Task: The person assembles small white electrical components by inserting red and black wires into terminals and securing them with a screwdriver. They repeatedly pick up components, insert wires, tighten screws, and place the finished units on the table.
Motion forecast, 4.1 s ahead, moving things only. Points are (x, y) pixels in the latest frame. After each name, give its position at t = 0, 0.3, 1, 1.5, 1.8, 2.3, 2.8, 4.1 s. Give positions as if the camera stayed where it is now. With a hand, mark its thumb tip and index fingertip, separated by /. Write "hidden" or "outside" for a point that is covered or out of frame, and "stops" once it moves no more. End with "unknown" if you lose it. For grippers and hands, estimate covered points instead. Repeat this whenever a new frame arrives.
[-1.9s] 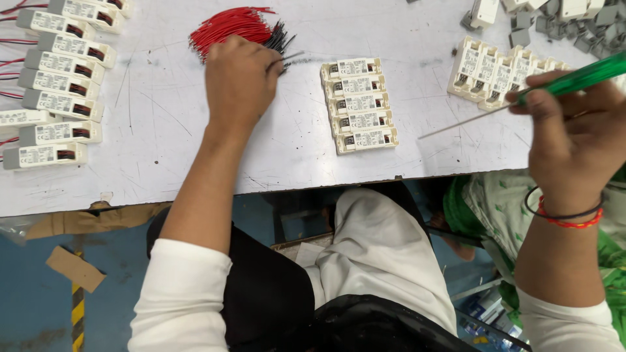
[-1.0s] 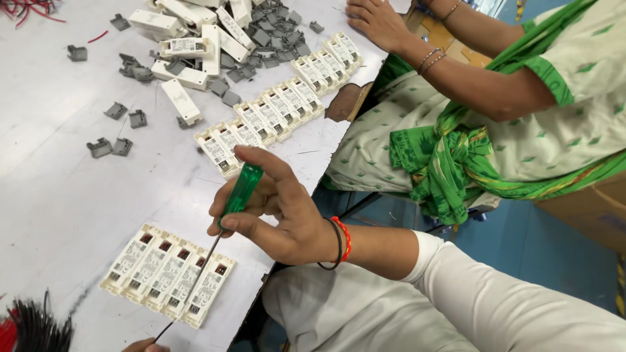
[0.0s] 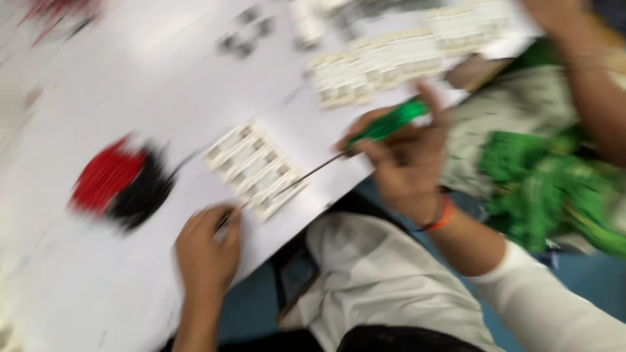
green-handled screwdriver: (360, 142) (334, 161) (293, 178) (283, 184) (280, 187) (265, 203) (259, 205) (295, 155)
short black wire: (224, 220) (236, 222) (242, 220) (246, 221) (245, 222) (242, 222) (247, 222) (233, 239)
left hand: (236, 215)/(233, 212) (247, 218)/(245, 216) (252, 217)/(251, 218) (253, 218)/(252, 221) (252, 219)/(252, 222) (251, 218)/(252, 220) (255, 218)/(255, 223) (170, 184)/(167, 182)
right hand: (361, 143)/(415, 86) (345, 156)/(379, 120) (314, 170)/(310, 141) (309, 176)/(293, 149) (306, 176)/(286, 153) (286, 193)/(258, 174) (278, 195)/(251, 175) (302, 151)/(301, 147)

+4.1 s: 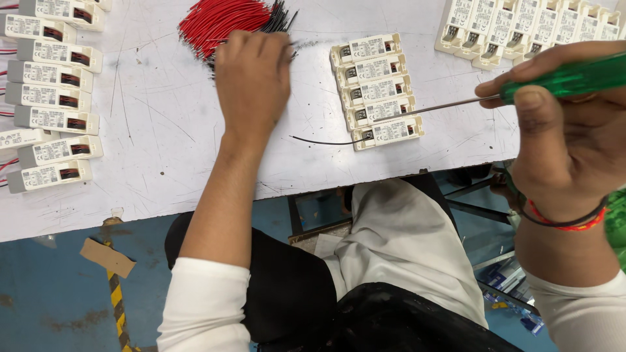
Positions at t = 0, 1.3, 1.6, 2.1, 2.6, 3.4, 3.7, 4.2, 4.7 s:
green-handled screwdriver: (514, 92) (452, 86) (453, 83) (459, 74) (487, 56) (466, 46) (449, 48) (439, 36) (450, 4)
short black wire: hidden (346, 119) (351, 118) (355, 118) (322, 140) stops
short black wire: hidden hidden hidden hidden (271, 61) (339, 102) (339, 103) (338, 105) (307, 119)
left hand: (290, 51)/(288, 48) (344, 121)/(342, 121) (349, 119)/(347, 119) (344, 103)/(342, 103) (279, 58)/(276, 53) (343, 100)/(340, 98) (342, 102)/(339, 99) (347, 104)/(343, 104) (256, 61)/(251, 50)
right hand: (537, 92)/(526, 87) (455, 87)/(549, 31) (454, 86)/(550, 30) (463, 81)/(560, 16) (496, 57)/(578, 7) (474, 51)/outside (457, 52)/outside (460, 40)/outside (453, 5)/outside

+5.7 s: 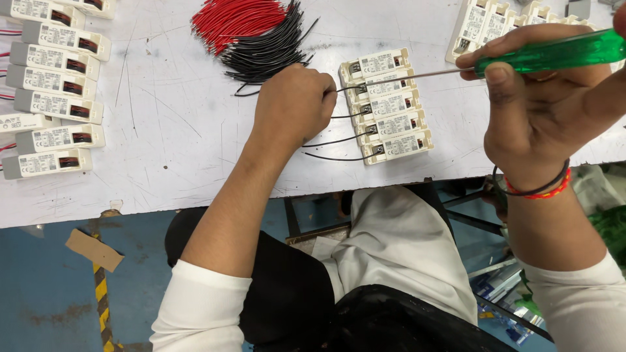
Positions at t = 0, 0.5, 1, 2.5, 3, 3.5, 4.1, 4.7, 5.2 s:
green-handled screwdriver: (486, 66) (482, 66) (473, 59) (429, 43) (485, 13) (480, 9) (459, 3) (447, 5) (428, 10)
short black wire: hidden hidden hidden hidden (265, 59) (323, 62) stops
left hand: (331, 92)/(327, 97) (332, 94)/(327, 100) (333, 95)/(328, 99) (345, 99)/(338, 104) (284, 69)/(280, 63) (333, 70)/(330, 67) (331, 73)/(329, 72) (331, 74)/(328, 72) (336, 72)/(331, 75)
right hand: (499, 70)/(607, 35) (496, 70)/(598, 23) (489, 69)/(580, 14) (445, 47)/outside (492, 24)/outside (493, 17)/outside (475, 6)/outside (466, 8)/outside (455, 22)/outside

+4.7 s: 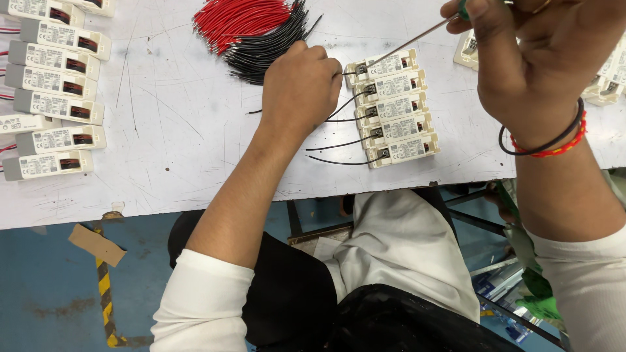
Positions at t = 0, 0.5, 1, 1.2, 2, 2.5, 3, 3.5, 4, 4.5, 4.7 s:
green-handled screwdriver: (464, 9) (444, 13) (465, 1) outside outside outside outside outside outside outside outside
short black wire: (342, 74) (346, 72) (339, 74) (323, 79) stops
short red wire: hidden hidden hidden hidden (268, 6) (342, 59) (347, 58) stops
white electrical component: (382, 66) (382, 66) (381, 60) (383, 52) stops
left hand: (337, 74)/(335, 72) (343, 73)/(337, 75) (332, 55)/(327, 58) (261, 11)/(259, 1) (270, 1)/outside (333, 58)/(328, 63) (340, 60)/(331, 62) (339, 61)/(332, 64) (340, 56)/(335, 58) (252, 16)/(250, 9) (247, 6)/(246, 3)
right hand: (483, 12)/outside (471, 26)/outside (485, 18)/outside (518, 18)/outside (515, 11)/outside (489, 2)/outside outside outside outside outside outside

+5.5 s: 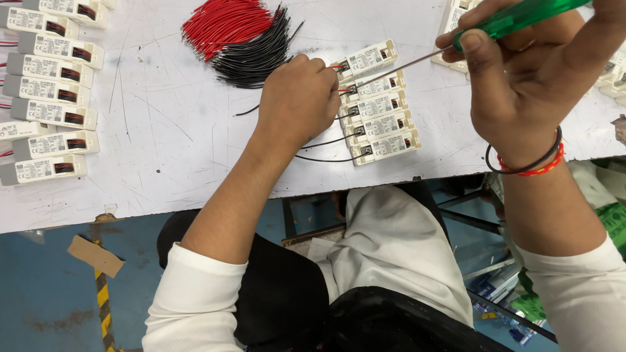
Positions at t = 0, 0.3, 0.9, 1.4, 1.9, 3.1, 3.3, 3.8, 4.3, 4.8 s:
green-handled screwdriver: (463, 40) (457, 38) (425, 35) (452, 22) (474, 32) (454, 72) (445, 76) (430, 63) (456, 48) (453, 50)
short red wire: (341, 92) (342, 89) (341, 89) (312, 83) stops
short red wire: hidden hidden hidden hidden hidden (348, 108) (349, 109) (344, 110) (310, 110) (310, 110)
left hand: (335, 90)/(328, 88) (334, 93)/(326, 90) (331, 92)/(326, 92) (254, 27)/(252, 18) (229, 21)/(225, 18) (341, 104)/(333, 103) (339, 105)/(332, 107) (338, 111)/(331, 110) (232, 24)/(228, 8) (240, 21)/(235, 18)
right hand: (479, 40)/outside (469, 40)/outside (425, 37)/outside (463, 26)/outside (494, 32)/outside (455, 74)/(547, 21) (445, 81)/(524, 32) (434, 65)/(502, 3) (468, 50)/outside (468, 52)/outside

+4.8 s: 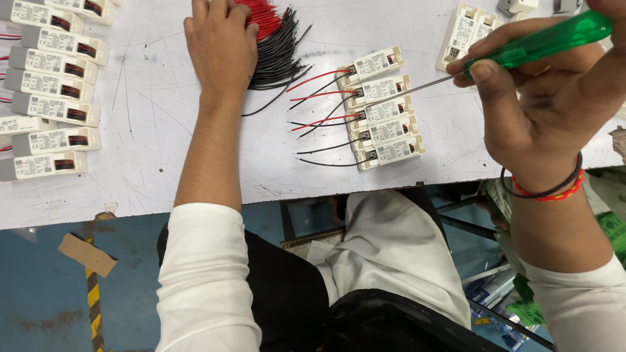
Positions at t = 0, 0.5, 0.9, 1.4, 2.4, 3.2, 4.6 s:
green-handled screwdriver: (473, 67) (479, 111) (482, 114) (468, 123) (497, 95) (511, 119) (472, 140)
short red wire: hidden hidden (356, 132) (357, 136) (334, 128) stops
left hand: (251, 25)/(246, 21) (289, 19)/(286, 13) (346, 129)/(341, 128) (345, 134)/(338, 134) (255, 18)/(257, 9) (290, 21)/(290, 17) (362, 149)/(356, 147)
right hand: (486, 70)/(593, 7) (484, 113)/(591, 66) (484, 114)/(600, 65) (469, 122)/(555, 77) (497, 98)/(625, 44) (516, 121)/outside (469, 143)/(558, 110)

